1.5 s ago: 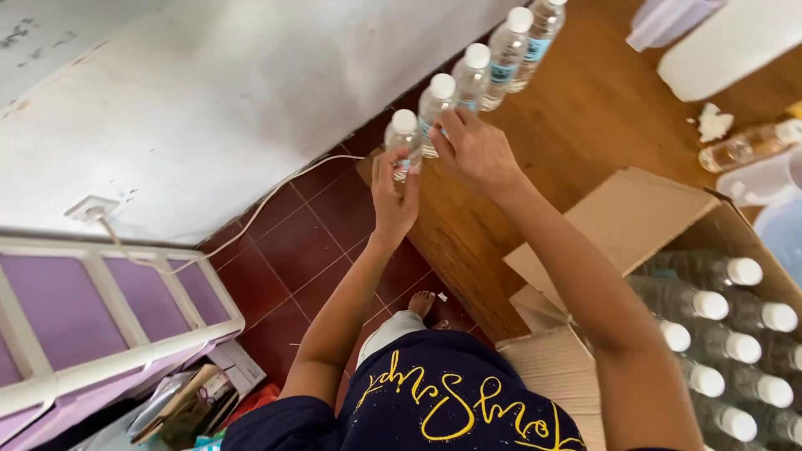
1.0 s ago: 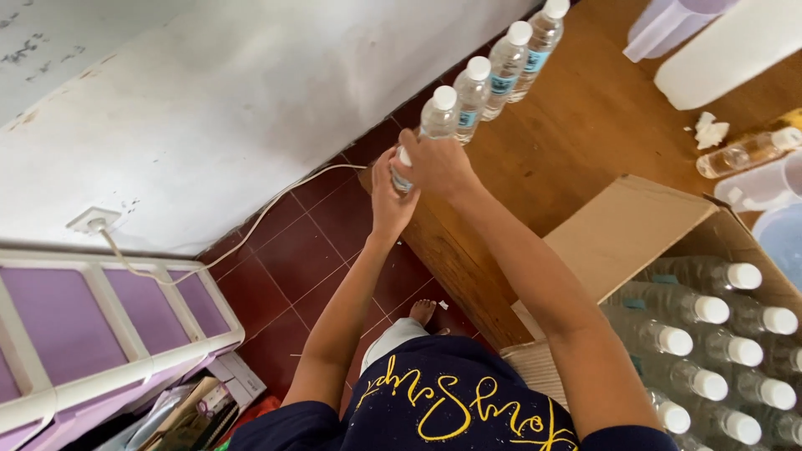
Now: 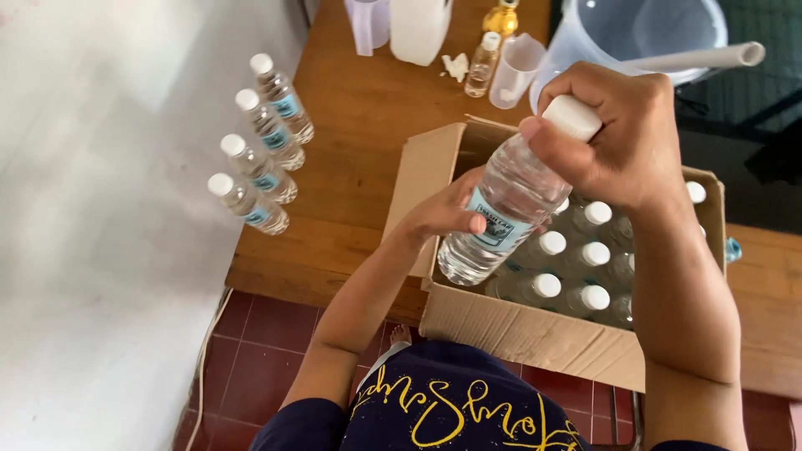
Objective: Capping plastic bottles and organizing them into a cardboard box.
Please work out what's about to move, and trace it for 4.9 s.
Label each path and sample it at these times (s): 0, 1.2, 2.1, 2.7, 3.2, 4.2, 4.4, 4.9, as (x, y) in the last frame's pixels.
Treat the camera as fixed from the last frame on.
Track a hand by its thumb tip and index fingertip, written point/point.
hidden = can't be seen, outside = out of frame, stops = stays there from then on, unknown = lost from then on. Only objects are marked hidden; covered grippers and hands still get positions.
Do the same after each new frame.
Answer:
clear plastic bottle with white cap and blue label: (511, 200) (557, 219) (577, 237) (572, 214) (575, 230) (545, 242) (548, 227) (541, 211)
left hand: (482, 227)/(533, 172) (551, 186)/(588, 225) (547, 203)/(628, 238) (606, 219)/(569, 179) (568, 220)/(609, 227) (508, 220)/(595, 251) (541, 219)/(580, 219) (562, 223)/(558, 193)
right hand: (532, 119)/(549, 120) (613, 106)/(612, 132) (636, 122)/(631, 136) (620, 119)/(634, 138) (628, 116)/(621, 136) (577, 132)/(598, 151) (596, 117)/(608, 133) (595, 117)/(624, 138)

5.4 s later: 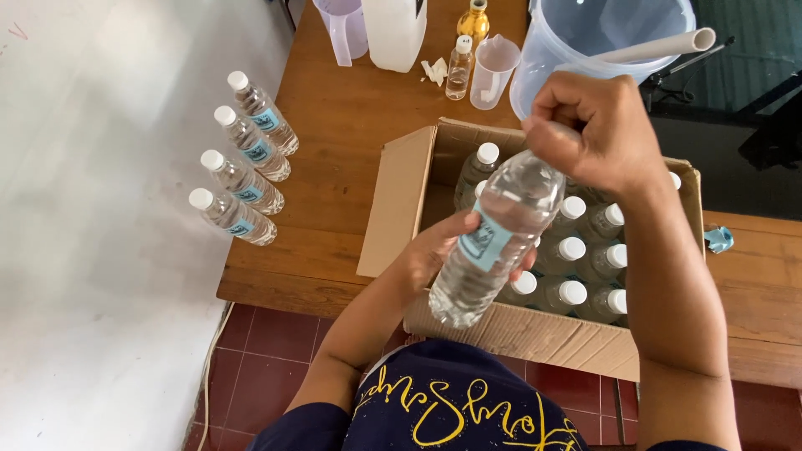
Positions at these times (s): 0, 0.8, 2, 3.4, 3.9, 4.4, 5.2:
clear plastic bottle with white cap and blue label: (501, 231) (494, 224) (489, 231) (528, 163) (532, 170) stops
left hand: (477, 217)/(537, 232) (476, 210)/(530, 216) (459, 216)/(527, 235) (544, 149)/(508, 127) (548, 154)/(522, 128) (540, 157)/(527, 141) (505, 148)/(522, 140)
right hand: (536, 126)/(549, 136) (526, 114)/(544, 130) (518, 134)/(531, 139) (547, 151)/(542, 121) (551, 156)/(538, 135) (536, 142)/(521, 132) (570, 155)/(533, 159)

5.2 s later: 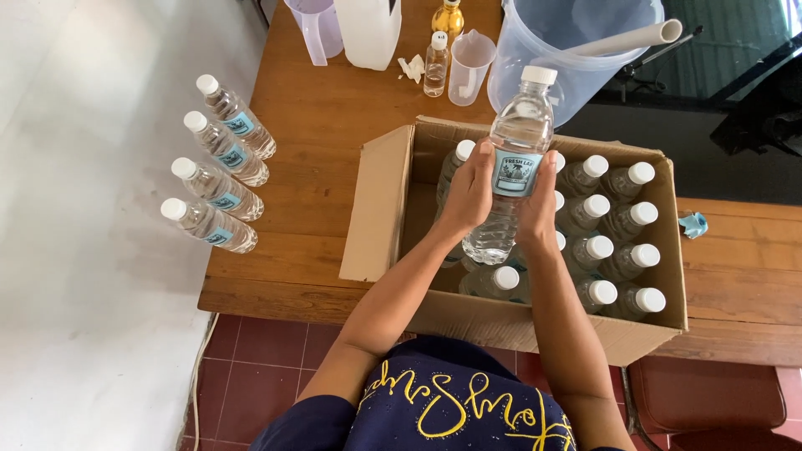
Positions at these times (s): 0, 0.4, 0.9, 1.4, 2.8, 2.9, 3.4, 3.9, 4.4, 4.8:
left hand: (486, 146)/(502, 136) (520, 158)/(504, 137) (487, 144)/(491, 130) (517, 160)/(493, 133) (492, 135)/(499, 124) (492, 148)/(488, 136) (509, 153)/(490, 132) (492, 149)/(489, 132) (515, 153)/(490, 131) (488, 142)/(484, 132)
right hand: (550, 151)/(514, 156) (510, 143)/(495, 132) (532, 148)/(507, 148) (514, 155)/(497, 150) (543, 145)/(498, 144) (544, 144)/(500, 137) (533, 150)/(514, 151) (541, 145)/(501, 139) (523, 156)/(507, 145) (540, 150)/(503, 142)

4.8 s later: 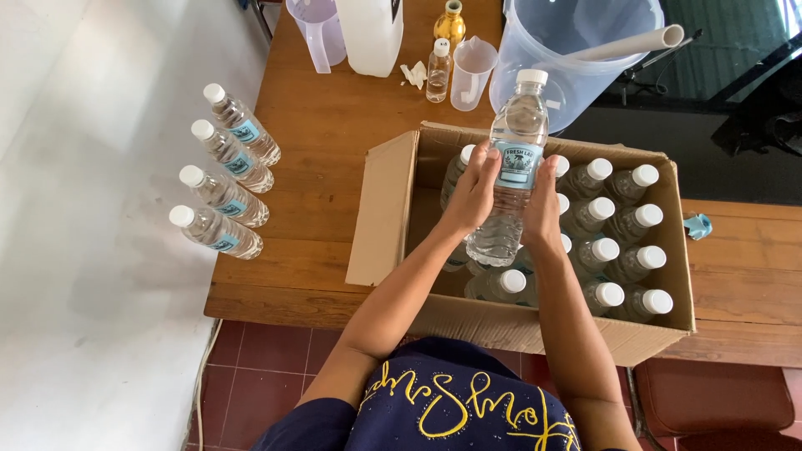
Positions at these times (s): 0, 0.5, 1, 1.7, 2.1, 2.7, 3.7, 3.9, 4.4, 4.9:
left hand: (497, 146)/(492, 136) (520, 157)/(501, 133) (494, 147)/(493, 130) (505, 149)/(497, 128) (501, 155)/(497, 132) (495, 152)/(494, 132) (502, 156)/(500, 134) (492, 144)/(502, 130) (503, 147)/(504, 127) (531, 174)/(516, 144)
right hand: (549, 154)/(511, 146) (541, 159)/(523, 154) (528, 159)/(513, 145) (520, 159)/(512, 148) (541, 150)/(521, 135) (539, 159)/(519, 146) (549, 150)/(513, 154) (559, 131)/(500, 147) (536, 154)/(507, 155) (530, 164)/(509, 148)

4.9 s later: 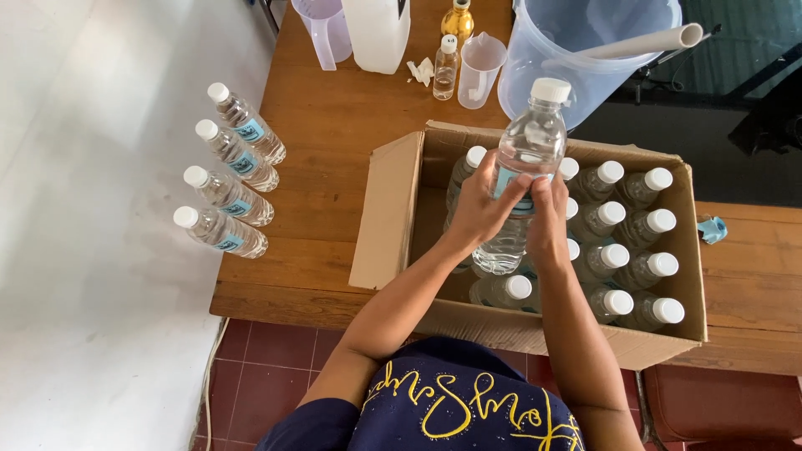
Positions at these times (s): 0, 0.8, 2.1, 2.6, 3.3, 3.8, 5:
left hand: (536, 178)/(521, 145) (526, 170)/(521, 145) (502, 146)/(506, 138) (521, 163)/(510, 145) (496, 149)/(490, 138) (508, 153)/(505, 129) (503, 152)/(500, 131)
right hand: (535, 168)/(513, 151) (525, 162)/(513, 142) (544, 159)/(503, 162) (528, 163)/(520, 158) (527, 164)/(513, 141) (558, 161)/(531, 163) (551, 169)/(534, 153)

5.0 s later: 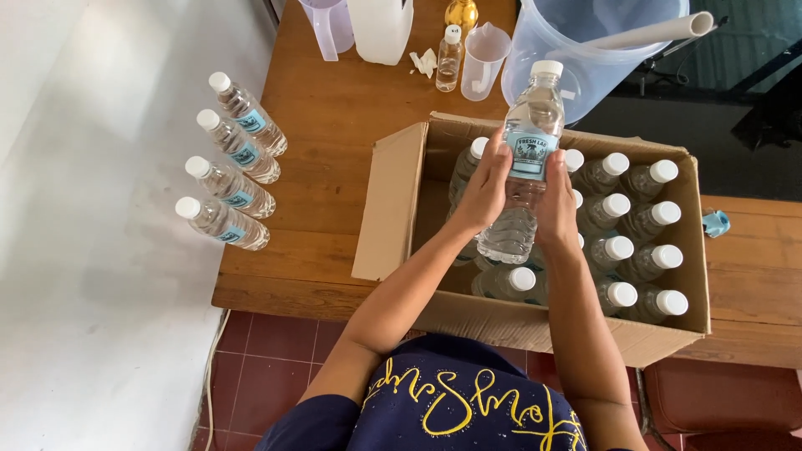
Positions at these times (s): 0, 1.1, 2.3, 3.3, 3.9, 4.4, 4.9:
left hand: (508, 143)/(505, 122) (514, 139)/(519, 118) (521, 149)/(518, 129) (508, 145)/(514, 127) (527, 158)/(519, 127) (503, 148)/(507, 130) (521, 150)/(512, 126)
right hand: (557, 160)/(540, 144) (579, 139)/(531, 129) (531, 157)/(525, 128) (553, 151)/(518, 154) (524, 153)/(520, 141) (557, 121)/(514, 136) (541, 152)/(539, 133)

